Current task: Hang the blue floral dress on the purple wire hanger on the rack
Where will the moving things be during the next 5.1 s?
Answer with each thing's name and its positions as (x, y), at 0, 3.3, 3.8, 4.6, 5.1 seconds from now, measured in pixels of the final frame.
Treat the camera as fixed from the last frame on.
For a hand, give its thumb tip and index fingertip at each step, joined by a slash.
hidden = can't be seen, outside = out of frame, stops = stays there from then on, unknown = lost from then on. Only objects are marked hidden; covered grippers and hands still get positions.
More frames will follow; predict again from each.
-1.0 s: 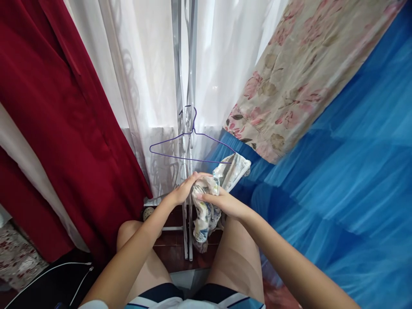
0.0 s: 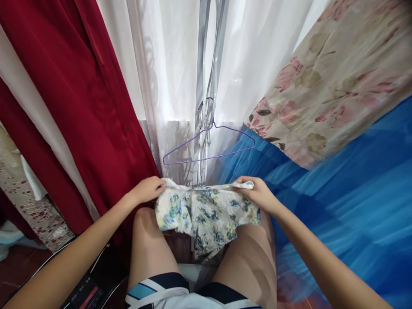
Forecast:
blue floral dress: (206, 215) hidden hidden (190, 196) (191, 191)
purple wire hanger: (211, 137) hidden hidden (203, 133) (203, 133)
right hand: (234, 189)/(235, 190) (225, 244)/(214, 241) (222, 241)/(215, 245) (205, 209)/(205, 217) (197, 220)/(204, 231)

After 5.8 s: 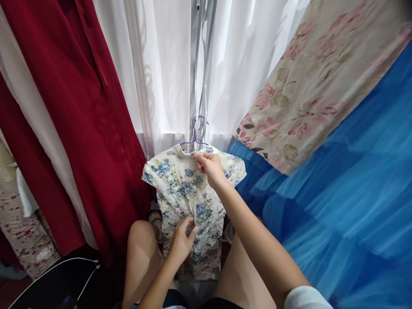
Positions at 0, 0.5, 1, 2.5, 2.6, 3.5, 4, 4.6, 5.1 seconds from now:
blue floral dress: (191, 199) (190, 196) (190, 196) (227, 219) (229, 217) (188, 193) (197, 200) (153, 240) (190, 221)
purple wire hanger: (194, 143) (194, 143) (194, 143) (194, 143) (194, 143) (194, 143) (194, 143) (152, 168) (212, 166)
left hand: (196, 226)/(196, 225) (188, 154)/(187, 158) (189, 152)/(189, 153) (217, 231)/(212, 233) (214, 233)/(208, 236) (153, 141)/(157, 138) (165, 151)/(165, 150) (181, 163)/(183, 163) (197, 155)/(201, 152)
right hand: (195, 154)/(197, 160) (192, 165)/(197, 172) (192, 162)/(197, 168) (246, 180)/(246, 183) (253, 171)/(253, 174) (214, 153)/(216, 160) (239, 156)/(245, 168) (201, 189)/(198, 159) (242, 159)/(241, 165)

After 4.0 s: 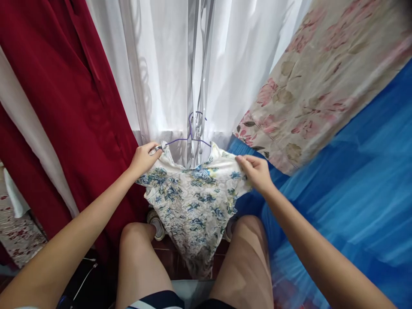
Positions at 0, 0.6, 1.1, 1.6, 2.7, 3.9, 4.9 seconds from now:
blue floral dress: (194, 202) (147, 245) (186, 225) (195, 204) (187, 213) (209, 200) (203, 198)
purple wire hanger: (190, 142) (143, 171) (209, 169) (214, 141) (202, 153) stops
left hand: (161, 150)/(161, 149) (178, 162)/(180, 163) (194, 155)/(199, 151) (152, 159)/(166, 157) (154, 201)/(152, 194) (202, 225)/(201, 230) (167, 139)/(171, 143)
right hand: (240, 156)/(245, 169) (198, 193)/(195, 159) (243, 159)/(242, 165) (243, 157)/(240, 162) (230, 182)/(236, 165) (205, 211)/(204, 217) (204, 171)/(209, 176)

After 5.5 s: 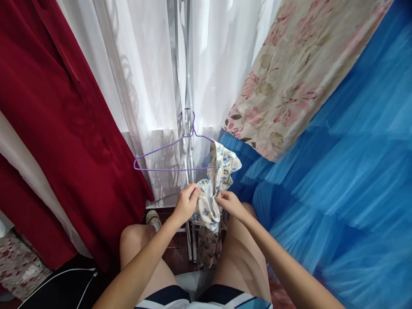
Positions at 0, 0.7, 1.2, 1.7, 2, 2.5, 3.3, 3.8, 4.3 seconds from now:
blue floral dress: (211, 199) (208, 215) (218, 225) (190, 193) (187, 193) (182, 199) (194, 196) (202, 198) (194, 193)
left hand: (200, 191)/(203, 193) (220, 180)/(225, 183) (191, 208)/(180, 215) (147, 168)/(149, 169) (147, 166)/(150, 166) (144, 161)/(147, 160) (159, 152)/(159, 155) (163, 143)/(162, 154) (165, 145)/(162, 149)
right hand: (217, 199)/(222, 204) (210, 198)/(212, 203) (234, 184)/(232, 189) (212, 154)/(216, 163) (209, 163)/(213, 169) (207, 167)/(210, 174) (229, 155)/(237, 145) unknown

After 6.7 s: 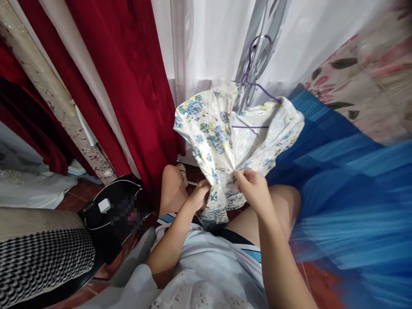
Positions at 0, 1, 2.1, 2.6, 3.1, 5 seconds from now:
blue floral dress: (229, 154) (222, 147) (229, 139) (244, 165) (243, 201) (236, 153)
left hand: (212, 180)/(216, 186) (220, 179)/(218, 183) (183, 87)/(185, 89) (229, 155)/(228, 155) (269, 169)/(271, 172) (205, 100)/(205, 101)
right hand: (229, 170)/(232, 180) (246, 112)/(245, 121) (239, 135)/(240, 142) (251, 164)/(253, 173) (257, 182)/(246, 185) (322, 114)/(303, 120)

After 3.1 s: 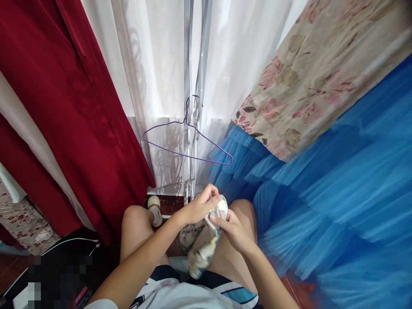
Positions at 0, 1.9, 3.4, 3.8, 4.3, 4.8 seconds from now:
blue floral dress: (205, 236) (194, 183) (183, 170) (186, 180) (192, 196) (198, 186)
purple wire hanger: (187, 136) (187, 136) (213, 125) (200, 124) (199, 134) (199, 134)
left hand: (220, 197)/(223, 198) (160, 137)/(160, 138) (159, 188)/(173, 185) (182, 211)/(177, 204) (186, 218)/(185, 212) (190, 231)/(189, 219)
right hand: (213, 213)/(207, 216) (246, 145)/(237, 150) (229, 157)/(232, 143) (228, 154)/(228, 124) (227, 167)/(226, 137) (201, 215)/(202, 226)

